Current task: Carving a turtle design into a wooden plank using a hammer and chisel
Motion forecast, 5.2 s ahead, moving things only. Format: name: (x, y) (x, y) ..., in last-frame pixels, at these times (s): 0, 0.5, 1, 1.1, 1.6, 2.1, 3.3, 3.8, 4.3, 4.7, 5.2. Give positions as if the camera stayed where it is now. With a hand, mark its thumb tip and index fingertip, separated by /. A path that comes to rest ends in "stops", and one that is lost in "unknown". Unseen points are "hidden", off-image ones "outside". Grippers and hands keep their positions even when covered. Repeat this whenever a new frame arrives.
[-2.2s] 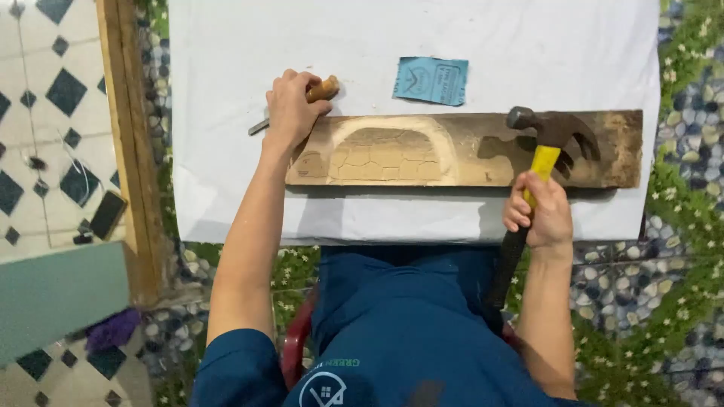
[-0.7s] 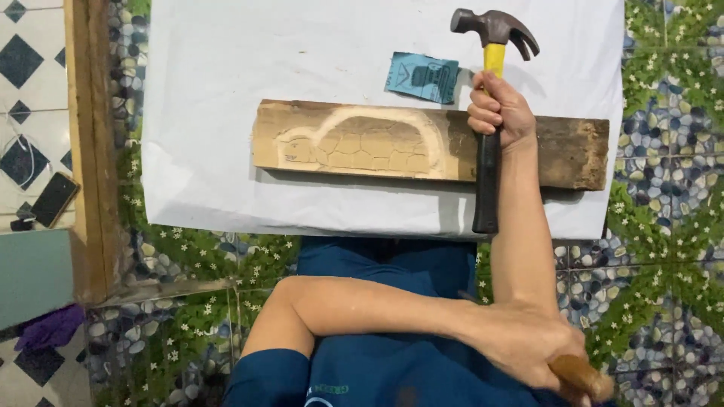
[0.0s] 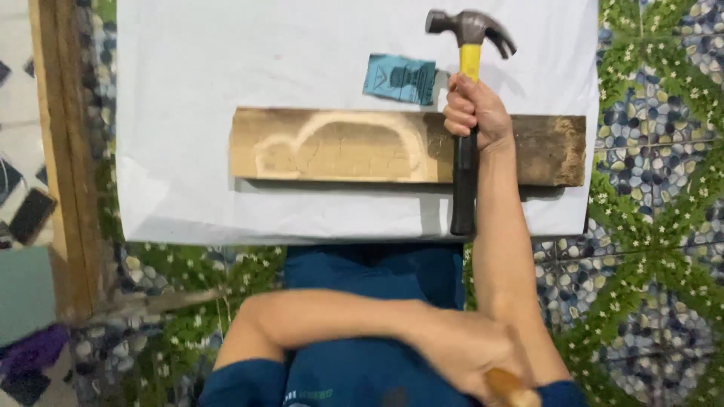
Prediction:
claw hammer with yellow and black handle: (467, 102) (465, 113) (487, 155) (487, 187) (502, 236) (570, 277) (556, 262) (552, 259) stops
wooden-handled chisel: (489, 371) (417, 350) (319, 322) (296, 316) (458, 223) (488, 198) (439, 122) (443, 120) (436, 114) (465, 147) (436, 118)
right hand: (460, 76)/(451, 86) (457, 83)/(448, 86) (471, 141)/(461, 147) (470, 173)/(463, 179) (499, 238)/(490, 227) (553, 273)/(550, 263) (541, 259)/(530, 257) (537, 254)/(527, 252) (535, 254)/(525, 251) stops

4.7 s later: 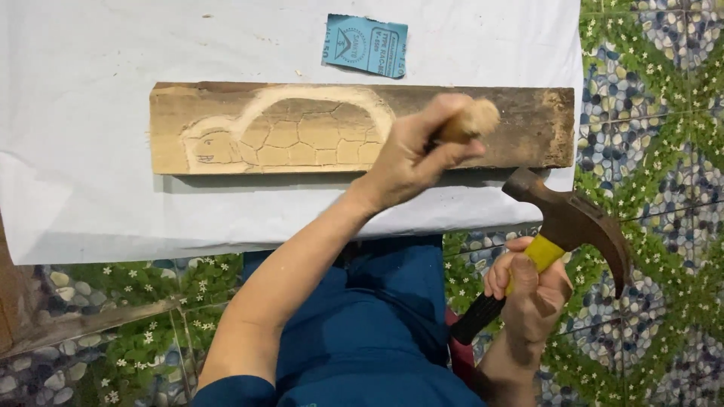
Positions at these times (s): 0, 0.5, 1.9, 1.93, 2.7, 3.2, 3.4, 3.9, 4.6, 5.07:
claw hammer with yellow and black handle: (540, 256) (540, 259) (539, 260) (539, 260) (530, 108) (533, 57) (532, 55) (525, 48) (493, 33) (499, 23)
wooden-handled chisel: (447, 131) (411, 95) (420, 115) (424, 119) (403, 66) (393, 64) (389, 63) stops
left hand: (472, 144)/(476, 105) (432, 102)/(433, 72) (445, 122)/(445, 94) (449, 127)/(450, 97) (428, 48)/(430, 50) (422, 51)/(420, 45) (416, 48)/(414, 46) (413, 48)/(409, 58) (415, 49)/(411, 59) (411, 48)/(412, 51)
right hand: (524, 256)/(512, 249) (522, 257)/(512, 251) (524, 261)/(512, 252) (523, 260)/(512, 251) (502, 112)/(491, 114) (476, 19)/(478, 18) (473, 15)/(481, 29) (463, 19)/(471, 20) (461, 36)/(467, 36) (465, 31)/(472, 30)

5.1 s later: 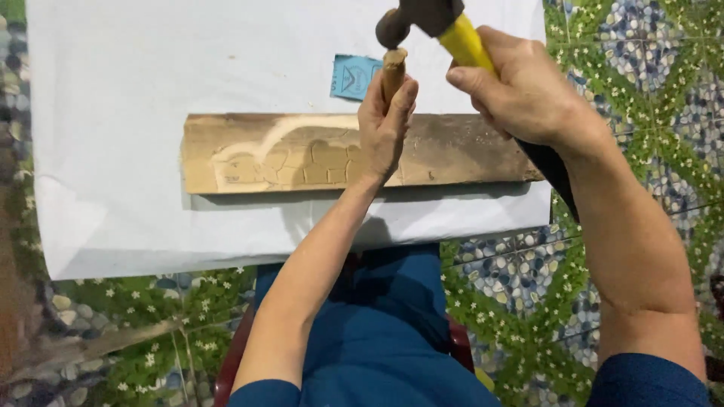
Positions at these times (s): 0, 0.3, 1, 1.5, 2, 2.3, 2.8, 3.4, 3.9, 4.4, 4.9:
claw hammer with yellow and black handle: (481, 66) (480, 66) (477, 71) (479, 68) (462, 79) (466, 72) (477, 71) (566, 233) (578, 280) (560, 274) (568, 280)
wooden-handled chisel: (391, 96) (393, 100) (393, 98) (382, 96) (397, 99) (387, 98) (377, 100) (470, 184) (466, 188) (466, 184) (466, 181)
left hand: (412, 84)/(412, 86) (410, 85)/(407, 81) (412, 82)/(409, 87) (398, 76)/(397, 66) (417, 87)/(414, 89) (406, 80)/(401, 86) (390, 79)/(389, 73) (504, 204)/(509, 181) (497, 208)/(504, 179) (496, 201)/(501, 178) (498, 200)/(504, 179)
right hand: (454, 71)/(459, 70) (458, 73)/(464, 73) (451, 75)/(459, 71) (445, 64)/(442, 50) (439, 81)/(442, 72) (442, 73)/(448, 70) (449, 74)/(451, 74) (550, 228)/(542, 224) (582, 277)/(554, 262) (568, 278)/(538, 262) (587, 287)/(545, 267)

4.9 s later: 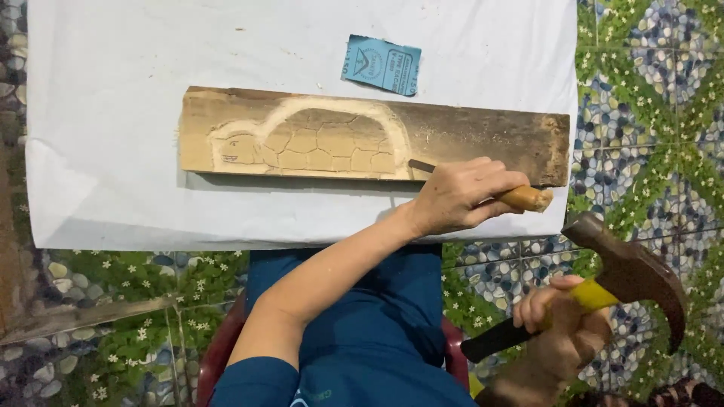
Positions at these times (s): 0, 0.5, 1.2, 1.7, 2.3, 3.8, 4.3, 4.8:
claw hammer with yellow and black handle: (583, 298) (556, 287) (558, 290) (545, 284) (564, 289) (544, 284) (496, 221) (394, 190)
wooden-handled chisel: (483, 184) (483, 183) (482, 184) (478, 172) (484, 181) (422, 189) (356, 178) (354, 180)
left hand: (516, 208)/(525, 185) (516, 207)/(524, 187) (517, 208)/(525, 185) (514, 197)/(520, 177) (517, 205)/(525, 183) (440, 203)/(440, 195) (376, 176)/(367, 171) (375, 182)/(376, 183)
right hand: (603, 309)/(559, 282) (539, 282)/(532, 275) (535, 280)/(530, 280) (531, 275)/(521, 271) (548, 289)/(531, 285) (524, 271)/(517, 274) (466, 228)/(464, 220) (383, 207)/(389, 196)

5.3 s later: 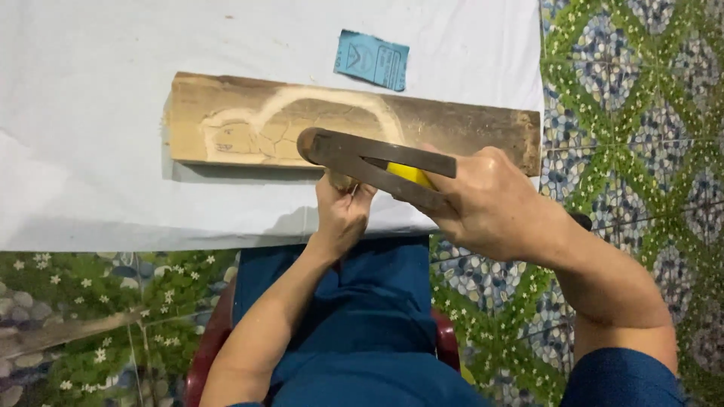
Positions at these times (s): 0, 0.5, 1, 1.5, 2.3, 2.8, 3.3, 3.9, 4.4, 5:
claw hammer with yellow and black handle: (421, 179) (429, 187) (431, 200) (441, 200) (435, 200) (438, 196) (555, 208) (607, 270) (573, 266) (550, 267)
wooden-handled chisel: (348, 179) (361, 188) (363, 162) (358, 179) (359, 172) (351, 179) (426, 185) (470, 186) (472, 182) (469, 177)
left hand: (373, 175)/(376, 178) (375, 180)/(375, 179) (391, 176)/(389, 161) (373, 177)/(373, 184) (376, 170)/(384, 162) (371, 169)/(378, 157) (446, 193)/(452, 191) (498, 196)/(515, 174) (501, 193)/(518, 168) (498, 188)/(513, 167)
right hand: (408, 189)/(399, 172) (412, 194)/(415, 183) (418, 207)/(420, 192) (434, 201)/(416, 189) (428, 206)/(414, 184) (437, 208)/(416, 174) (527, 219)/(531, 209) (589, 260)/(581, 261) (557, 267)/(548, 263) (538, 259)/(528, 259)

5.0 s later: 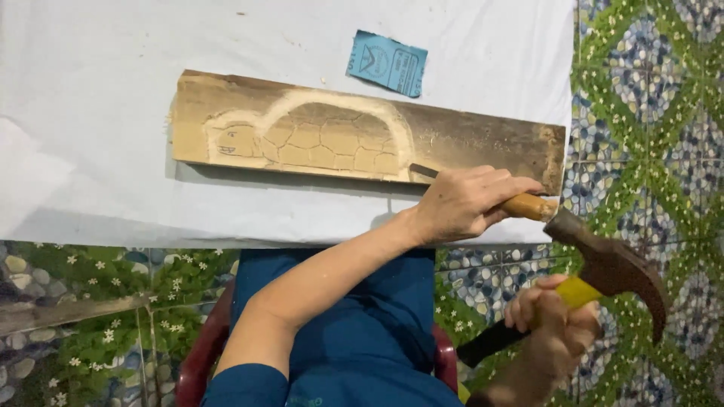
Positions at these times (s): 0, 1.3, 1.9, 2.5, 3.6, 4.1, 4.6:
claw hammer with yellow and black handle: (568, 297) (580, 304) (555, 301) (565, 303) (569, 311) (571, 313) (560, 311)
left hand: (517, 207)/(536, 186) (517, 214)/(533, 195) (514, 219)/(534, 209) (512, 218)/(528, 207) (513, 218)/(530, 204) (519, 221)/(529, 207) (518, 223)/(525, 214)
right hand: (554, 287)/(544, 286) (558, 296)/(550, 292) (536, 288)/(528, 291) (550, 293)/(539, 293) (552, 302)/(540, 295) (554, 299)/(533, 299) (540, 297)/(530, 298)

